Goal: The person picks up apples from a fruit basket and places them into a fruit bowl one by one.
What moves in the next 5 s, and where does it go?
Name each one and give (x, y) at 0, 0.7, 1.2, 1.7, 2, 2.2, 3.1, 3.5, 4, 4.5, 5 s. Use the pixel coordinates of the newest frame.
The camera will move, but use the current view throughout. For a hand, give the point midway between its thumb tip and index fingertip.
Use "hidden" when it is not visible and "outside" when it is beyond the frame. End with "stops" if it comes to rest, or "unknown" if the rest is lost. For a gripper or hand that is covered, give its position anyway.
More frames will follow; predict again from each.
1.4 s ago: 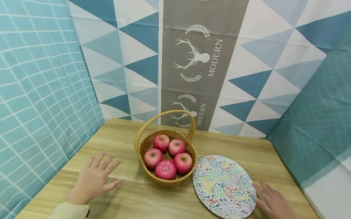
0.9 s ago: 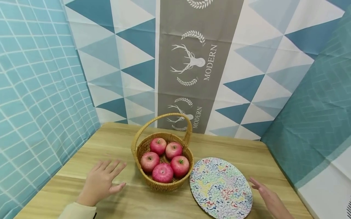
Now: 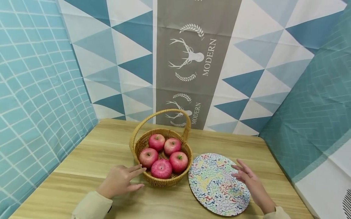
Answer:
left hand: (141, 179) (144, 175) (143, 176) (146, 178) (146, 179) (147, 179) (148, 178) (148, 177) stops
right hand: (235, 164) (223, 153) (206, 150) (199, 150) (195, 151) (190, 151) (160, 163) (160, 159) (159, 160) (156, 163) (154, 168)

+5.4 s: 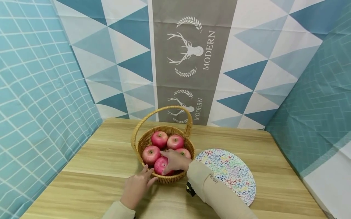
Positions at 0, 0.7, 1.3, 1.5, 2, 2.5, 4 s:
pinkish-red apple: (163, 166) (162, 167) (163, 167) (163, 166) (161, 166) (161, 166) (170, 160)
right hand: (157, 164) (158, 167) (158, 169) (157, 169) (157, 168) (158, 170) (164, 160)

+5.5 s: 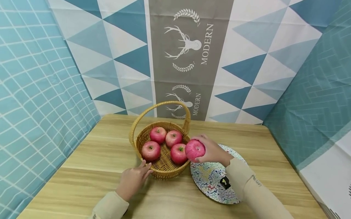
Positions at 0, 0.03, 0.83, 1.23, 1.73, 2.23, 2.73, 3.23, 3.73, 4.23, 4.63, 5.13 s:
pinkish-red apple: (195, 150) (196, 150) (215, 154) (222, 160) (229, 162) (240, 166) stops
right hand: (189, 152) (191, 152) (210, 157) (218, 162) (225, 163) (236, 165) (235, 166) (235, 166) (235, 166) (238, 164) (233, 155) (221, 152)

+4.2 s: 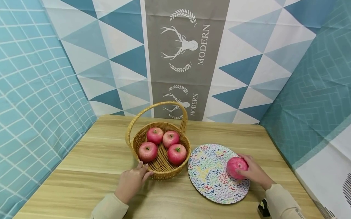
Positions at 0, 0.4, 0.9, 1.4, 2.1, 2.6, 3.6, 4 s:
right hand: (235, 164) (230, 155) (218, 152) (202, 148) (187, 142) (174, 141) (167, 151) (167, 155)

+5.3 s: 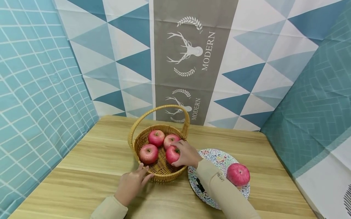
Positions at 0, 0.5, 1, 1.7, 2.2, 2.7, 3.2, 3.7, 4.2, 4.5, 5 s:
red apple with green stem: (174, 155) (175, 154) (173, 152) (172, 152) (173, 152) (172, 152) (172, 152) (174, 151) (180, 148) (186, 147) (194, 145)
right hand: (168, 155) (169, 154) (167, 152) (167, 153) (167, 152) (166, 153) (167, 153) (169, 152) (174, 150) (181, 147) (189, 146)

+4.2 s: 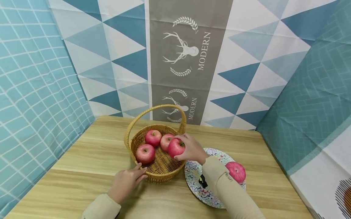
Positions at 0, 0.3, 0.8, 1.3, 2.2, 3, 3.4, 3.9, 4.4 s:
red apple with green stem: (177, 148) (183, 146) (191, 144) (199, 145) (212, 153) stops
right hand: (171, 149) (177, 147) (186, 145) (194, 145) (207, 153) stops

